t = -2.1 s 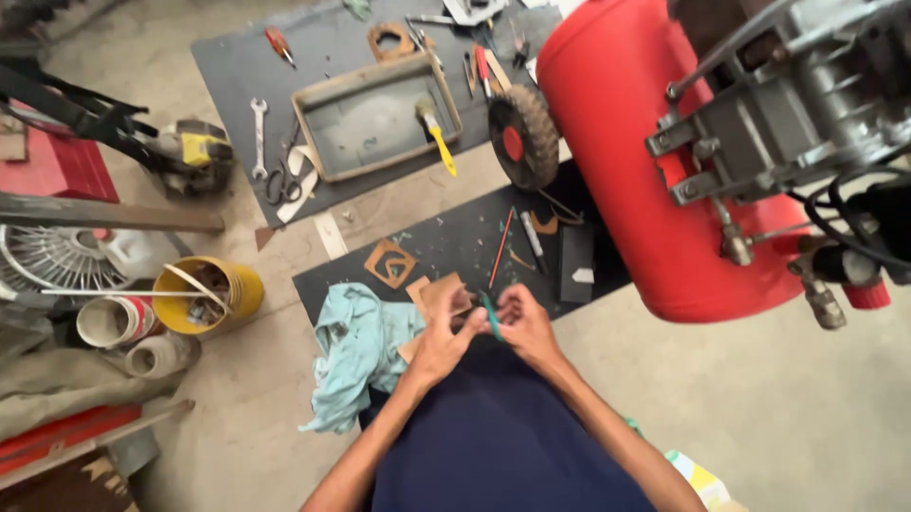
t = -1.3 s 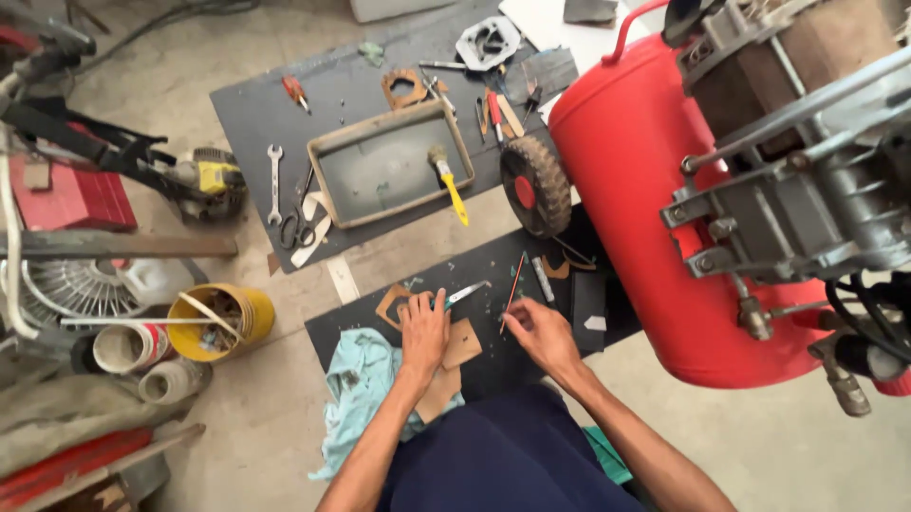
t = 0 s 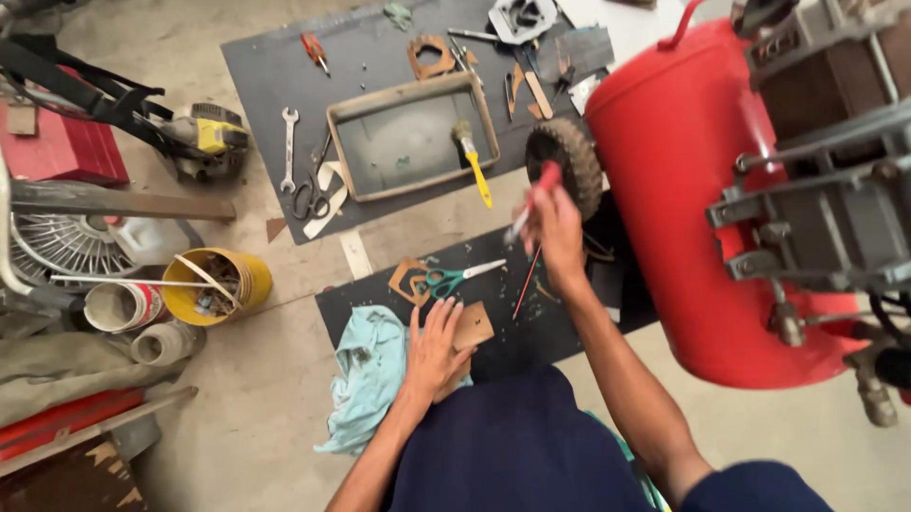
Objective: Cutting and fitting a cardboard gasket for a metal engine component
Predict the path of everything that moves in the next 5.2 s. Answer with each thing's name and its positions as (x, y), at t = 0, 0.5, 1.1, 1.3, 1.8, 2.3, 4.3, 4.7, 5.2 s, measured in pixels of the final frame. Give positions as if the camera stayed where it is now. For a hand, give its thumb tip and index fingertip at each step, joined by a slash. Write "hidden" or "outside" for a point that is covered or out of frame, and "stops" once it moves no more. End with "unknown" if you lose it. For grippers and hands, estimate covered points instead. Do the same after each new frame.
red-handled craft knife: (538, 196) (541, 300) (526, 307) (523, 311) (522, 316) (521, 315) (527, 318) (526, 318) (558, 339)
left hand: (474, 348)/(461, 304) (491, 344)/(474, 307) (484, 331)/(481, 305) (484, 330)/(479, 305) stops
right hand: (540, 192)/(528, 191) (520, 308)/(519, 299) (504, 304)/(503, 302) (502, 307)/(500, 305) (497, 308)/(501, 308) (497, 308)/(501, 309) (503, 312)/(506, 319) (504, 313)/(507, 320) (532, 324)/(530, 323)

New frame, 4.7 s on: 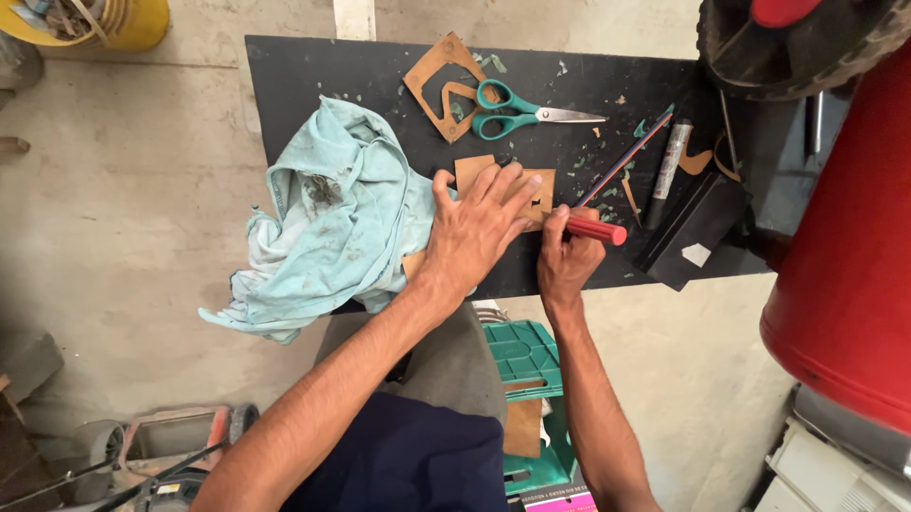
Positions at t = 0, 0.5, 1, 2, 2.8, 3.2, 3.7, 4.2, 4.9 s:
red-handled craft knife: (588, 226) (632, 273) (616, 248) (590, 215) (588, 214) (587, 213) (593, 213) (596, 222) (590, 226)
left hand: (525, 221)/(535, 184) (527, 216)/(541, 174) (539, 211)/(508, 224) (532, 224)/(548, 187) (533, 221)/(544, 187) (531, 222)/(543, 187) (530, 220)/(542, 189) (528, 218)/(536, 191) (526, 217)/(534, 190)
right hand: (564, 208)/(560, 220) (610, 243)/(599, 237) (607, 213)/(614, 202) (564, 192)/(564, 193) (562, 190)/(562, 195) (565, 191)/(564, 199) (564, 193)/(566, 199) (569, 197)/(563, 202) (567, 202)/(560, 210)

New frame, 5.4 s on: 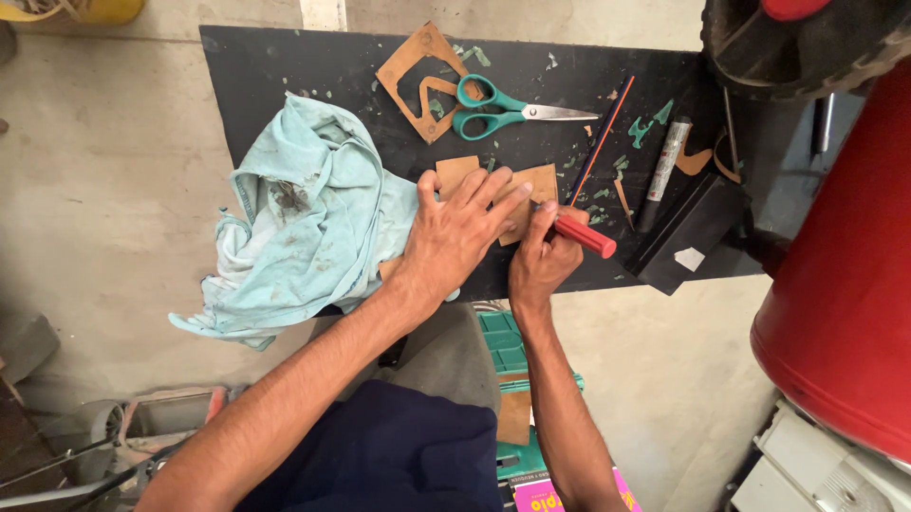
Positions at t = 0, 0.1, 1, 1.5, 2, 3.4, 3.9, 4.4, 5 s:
red-handled craft knife: (578, 230) (578, 231) (577, 231) (599, 264) (579, 304) (673, 302) (670, 293) (674, 302) (596, 256)
square cardboard gasket piece with small hole: (528, 201) (527, 200) (527, 199) (534, 206) (544, 216) (593, 282) (601, 290) (594, 266) (558, 206)
left hand: (509, 217)/(517, 190) (510, 217)/(517, 190) (511, 217)/(517, 191) (516, 222)/(530, 179) (521, 219)/(558, 184) (563, 304)/(524, 293) (575, 307)/(542, 300) (571, 286)/(540, 266) (535, 222)/(539, 211)
right hand: (552, 204)/(544, 210) (552, 205)/(545, 210) (551, 208)/(544, 215) (576, 235)/(563, 237) (571, 276)/(567, 260) (584, 313)/(610, 277) (588, 313)/(574, 280) (649, 283)/(644, 260) (572, 234)/(584, 225)

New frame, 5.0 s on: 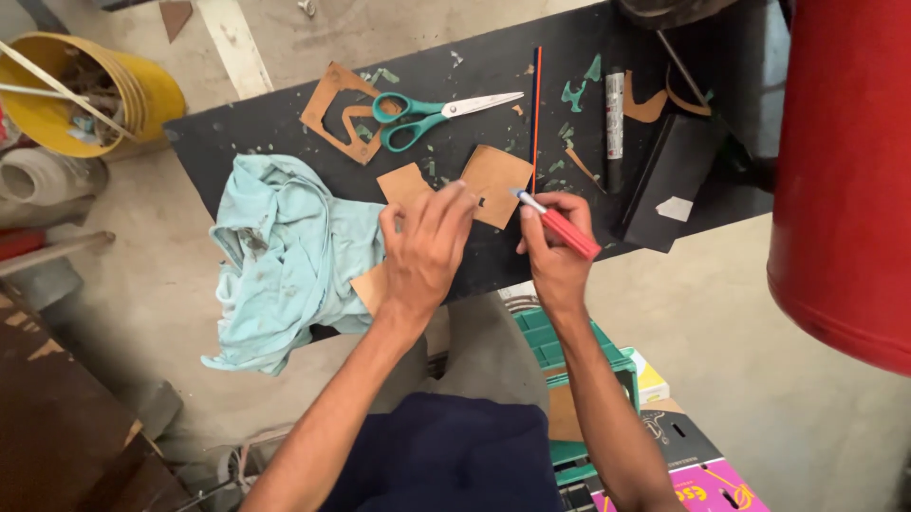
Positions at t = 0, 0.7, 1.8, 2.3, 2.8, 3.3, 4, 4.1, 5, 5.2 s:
red-handled craft knife: (561, 226) (540, 211) (534, 211) (537, 214) (537, 215) (541, 216) (538, 221) (532, 223) (517, 239) (521, 240)
square cardboard gasket piece with small hole: (492, 186) (485, 184) (480, 183) (480, 183) (477, 183) stops
left hand: (476, 207)/(474, 195) (466, 227)/(477, 207) (461, 225)/(470, 207) (460, 224)/(469, 209) (457, 224)/(467, 210) stops
right hand: (529, 210)/(543, 198) (514, 192)/(520, 194) (510, 191)/(518, 201) (514, 193)/(523, 209) (515, 193)/(525, 213) (518, 195)/(530, 215) (517, 198)/(527, 217) (512, 201)/(521, 218) (512, 213)/(505, 234) (514, 216)/(508, 238)

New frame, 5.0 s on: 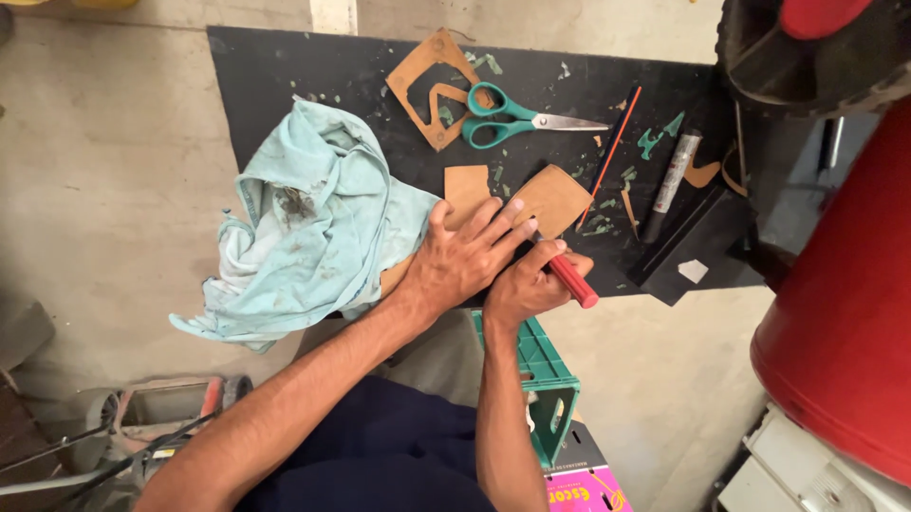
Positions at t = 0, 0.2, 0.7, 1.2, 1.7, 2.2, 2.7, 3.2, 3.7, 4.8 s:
red-handled craft knife: (567, 273) (569, 274) (594, 317) (637, 275) (624, 205) stops
square cardboard gasket piece with small hole: (549, 202) (551, 203) (550, 208) (565, 209) (574, 247) (572, 294) (568, 291) (556, 295) (568, 300) (595, 297)
left hand: (511, 239)/(530, 224) (512, 239)/(530, 225) (525, 245)/(529, 225) (533, 252)/(588, 175) (559, 265)/(579, 181) (597, 316)/(564, 275) (600, 314)/(572, 294) (578, 314)/(555, 280) (587, 307)/(557, 282) (601, 296)/(580, 305)
right hand: (563, 243)/(547, 261) (561, 246)/(548, 265) (594, 284)/(591, 285) (620, 263)/(629, 253) (637, 236)/(663, 226) (607, 296)/(600, 282) (586, 320)/(595, 288) (578, 316)/(602, 304) (579, 316)/(597, 299) (589, 293)/(585, 278)

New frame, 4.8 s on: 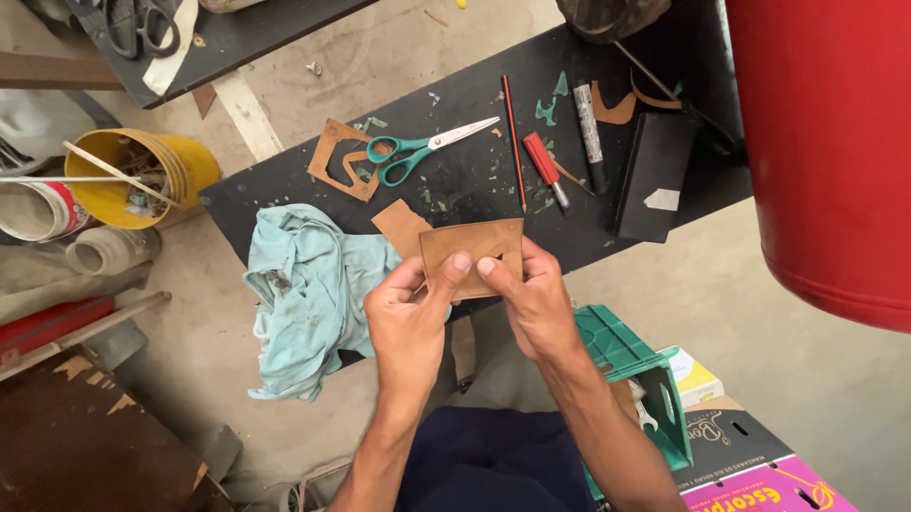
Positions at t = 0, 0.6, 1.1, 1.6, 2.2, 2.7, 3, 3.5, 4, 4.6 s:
red-handled craft knife: (545, 168) (545, 168) (545, 168) (545, 168) (545, 168) (545, 168) (545, 168) (545, 168) (544, 169) (566, 261)
square cardboard gasket piece with small hole: (473, 256) (455, 253) (442, 238) (436, 238) (446, 237) (456, 227) (465, 220) (514, 235) (510, 239) (481, 234)
small cardboard cutout scrap: hidden hidden hidden (457, 253) (466, 247) (443, 215) (430, 196) (410, 167) stops
left hand: (470, 253)/(463, 268) (453, 249)/(444, 254) (475, 264)/(434, 227) (473, 262)/(473, 263) (468, 258)/(470, 252) (483, 248)/(477, 247) (481, 240)/(476, 241) (416, 184)/(387, 156) (512, 279)/(485, 209) (482, 260)/(457, 224)
right hand: (474, 255)/(474, 244) (473, 278)/(465, 245) (476, 258)/(486, 233) (477, 258)/(481, 237) (485, 251)/(482, 241) (501, 240)/(491, 232) (499, 245)/(499, 231) (526, 192)/(512, 176) (547, 189)/(562, 164) (529, 241)/(534, 237)

